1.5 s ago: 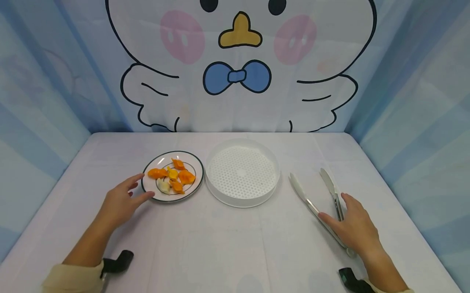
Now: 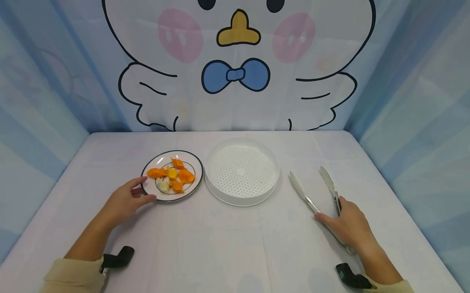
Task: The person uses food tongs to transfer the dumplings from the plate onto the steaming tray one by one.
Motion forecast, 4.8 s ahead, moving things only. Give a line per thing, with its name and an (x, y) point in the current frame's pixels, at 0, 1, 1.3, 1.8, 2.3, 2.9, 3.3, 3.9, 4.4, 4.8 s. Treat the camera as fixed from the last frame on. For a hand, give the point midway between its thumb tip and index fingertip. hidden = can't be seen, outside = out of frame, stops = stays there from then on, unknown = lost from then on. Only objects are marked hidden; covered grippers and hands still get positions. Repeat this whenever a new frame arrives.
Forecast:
metal food tongs: (326, 208) (328, 197) (326, 192) (318, 187) (295, 177) (264, 174) (244, 173) (228, 173) (221, 175) (217, 177)
right hand: (328, 205) (332, 199) (329, 196) (320, 191) (299, 184) (275, 182) (256, 182) (239, 183) (233, 181) (229, 181)

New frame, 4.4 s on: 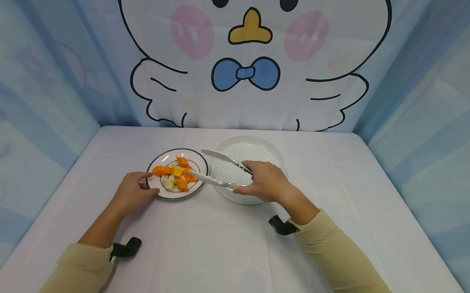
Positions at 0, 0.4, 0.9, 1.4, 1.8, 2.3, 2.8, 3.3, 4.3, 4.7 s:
metal food tongs: (227, 173) (224, 174) (222, 177) (218, 179) (215, 182) (214, 180) (212, 180) (213, 181) (218, 181) (229, 172)
round orange dumpling: (189, 176) (189, 176) (189, 176) (189, 176) (189, 176) (189, 176) (191, 176) (191, 177) (193, 176) (197, 163)
right hand: (239, 179) (235, 179) (233, 182) (228, 184) (224, 187) (225, 187) (223, 189) (224, 190) (226, 188) (237, 178)

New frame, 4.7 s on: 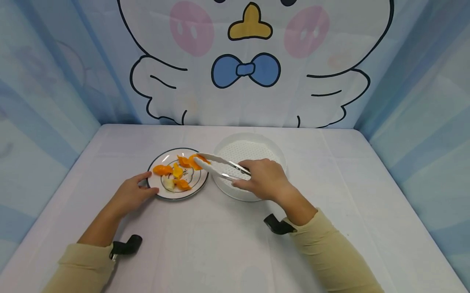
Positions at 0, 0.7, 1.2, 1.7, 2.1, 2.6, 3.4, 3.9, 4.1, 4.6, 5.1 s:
metal food tongs: (230, 169) (259, 169) (272, 171) (274, 171) (262, 170) (247, 170) (225, 169) (222, 169) stops
round orange dumpling: (198, 161) (227, 161) (242, 164) (245, 168) stops
orange crescent dumpling: (184, 161) (184, 161) (184, 161) (184, 161) (184, 161) (184, 161) (184, 161) (184, 161) (184, 161) (196, 163) (194, 165)
white plate with dark rim: (178, 173) (181, 176) (186, 179) stops
left hand: (157, 181) (160, 183) (164, 185) stops
right hand: (237, 175) (268, 173) (280, 175) (282, 175) (273, 175) (258, 173) (236, 172) (232, 170) stops

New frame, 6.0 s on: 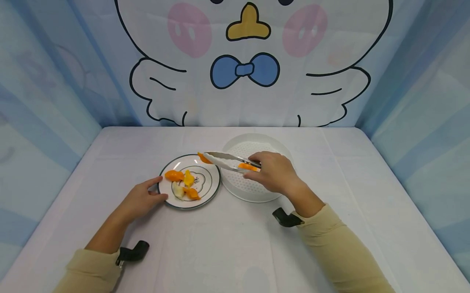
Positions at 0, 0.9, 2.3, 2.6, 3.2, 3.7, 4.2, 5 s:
metal food tongs: (236, 164) (272, 164) (274, 162) (270, 164) (259, 167) (244, 175) (231, 185) (221, 189)
orange crescent dumpling: (204, 158) (239, 156) (249, 160) stops
right hand: (248, 167) (282, 169) (286, 167) (282, 169) (272, 170) (260, 177) (249, 184) (239, 191)

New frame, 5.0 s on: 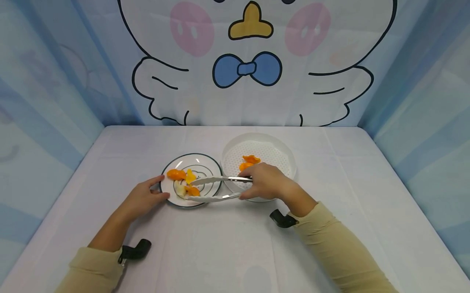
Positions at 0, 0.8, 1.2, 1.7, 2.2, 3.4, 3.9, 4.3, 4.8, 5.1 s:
metal food tongs: (223, 188) (221, 189) (224, 188) (240, 172) (260, 163) (258, 164) (243, 171) (232, 178) (224, 180) (222, 180)
orange crescent dumpling: (193, 191) (193, 190) (194, 188) (208, 167) (227, 154) (233, 166) stops
right hand: (241, 190) (239, 189) (241, 189) (258, 174) (274, 166) (272, 168) (258, 173) (244, 181) (239, 186) (235, 183)

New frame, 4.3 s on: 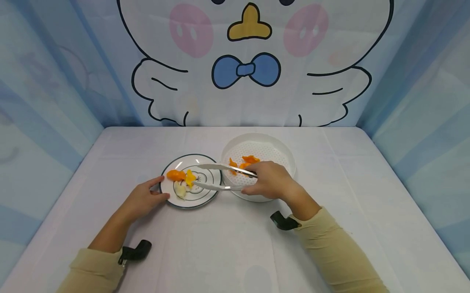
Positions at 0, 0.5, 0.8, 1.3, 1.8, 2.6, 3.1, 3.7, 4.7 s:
metal food tongs: (231, 178) (224, 181) (221, 180) (220, 181) (221, 179) (231, 169) (253, 158) (262, 157) (261, 159)
yellow dumpling: (190, 178) (190, 178) (190, 178) (190, 178) (190, 178) (196, 165) (218, 148) (229, 148) (235, 159)
right hand: (244, 181) (238, 186) (235, 184) (233, 183) (234, 181) (246, 175) (266, 163) (274, 163) (274, 165)

